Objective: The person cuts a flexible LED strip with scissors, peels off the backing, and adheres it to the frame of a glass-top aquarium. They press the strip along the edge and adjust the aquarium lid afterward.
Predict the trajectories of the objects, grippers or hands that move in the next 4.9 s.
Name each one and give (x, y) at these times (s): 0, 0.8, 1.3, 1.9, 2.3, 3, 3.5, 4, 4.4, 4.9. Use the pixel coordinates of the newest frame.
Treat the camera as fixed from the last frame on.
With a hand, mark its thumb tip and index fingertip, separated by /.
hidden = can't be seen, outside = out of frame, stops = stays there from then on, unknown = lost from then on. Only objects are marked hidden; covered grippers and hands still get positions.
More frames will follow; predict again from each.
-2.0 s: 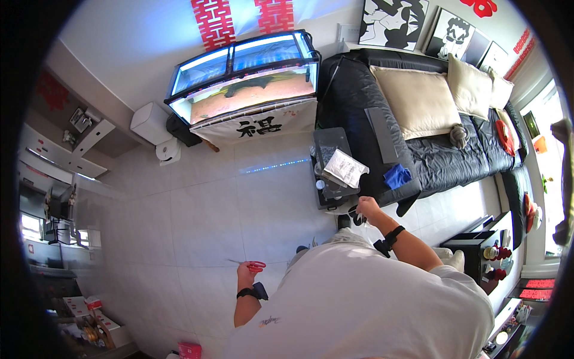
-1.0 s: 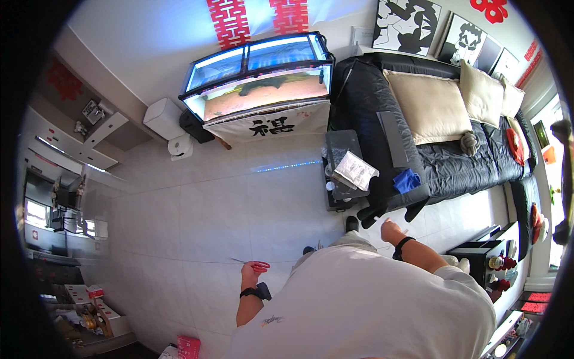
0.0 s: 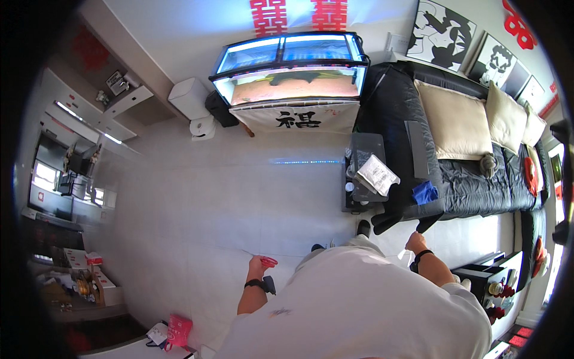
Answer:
red-handled scissors: (264, 259) (261, 259) (285, 212) (275, 218) (236, 187) (176, 150) (184, 92) (198, 82) (195, 97) (189, 100)
white backing paper strip: (403, 252) (378, 215) (336, 213) (297, 207) (266, 174) (194, 122) (187, 93) (188, 91) (188, 95) (187, 99)
left hand: (262, 256)/(267, 257) (260, 255)/(265, 256) (276, 216)/(283, 199) (268, 222)/(277, 202) (227, 189)/(235, 174) (176, 147)/(177, 145) (183, 89)/(188, 90) (196, 80)/(201, 83) (193, 93)/(198, 97) (187, 98)/(194, 100)
right hand: (411, 245)/(413, 243) (393, 215)/(395, 217) (348, 206)/(348, 205) (295, 210)/(295, 205) (270, 172)/(265, 176) (198, 116)/(197, 118) (187, 93)/(189, 93) (192, 88)/(194, 89) (188, 96)/(189, 98) (186, 99)/(188, 101)

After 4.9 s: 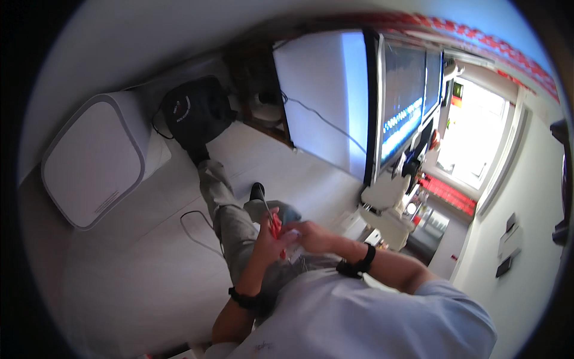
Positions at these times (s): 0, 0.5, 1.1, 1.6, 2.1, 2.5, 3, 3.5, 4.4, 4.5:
red-handled scissors: (274, 223) (267, 255) (285, 306) (293, 309) (362, 268) (380, 213) (403, 173) (390, 159) (395, 194) (395, 194)
white backing paper strip: (294, 234) (290, 284) (306, 298) (309, 300) (358, 273) (341, 229) (334, 242) (371, 214) (395, 175) (395, 175)
left hand: (294, 235)/(277, 211) (279, 263)/(268, 240) (299, 304)/(290, 291) (308, 301)/(301, 295) (370, 268)/(363, 258) (384, 212)/(380, 207) (407, 177)/(402, 169) (392, 158)/(389, 155) (395, 186)/(395, 187) (396, 188)/(395, 188)
right hand: (293, 238)/(282, 229) (285, 274)/(275, 270) (310, 289)/(308, 294) (314, 292)/(311, 296) (371, 262)/(359, 271) (345, 227)/(342, 229) (337, 241)/(336, 241) (374, 212)/(371, 211) (396, 169)/(395, 168) (396, 170)/(395, 169)

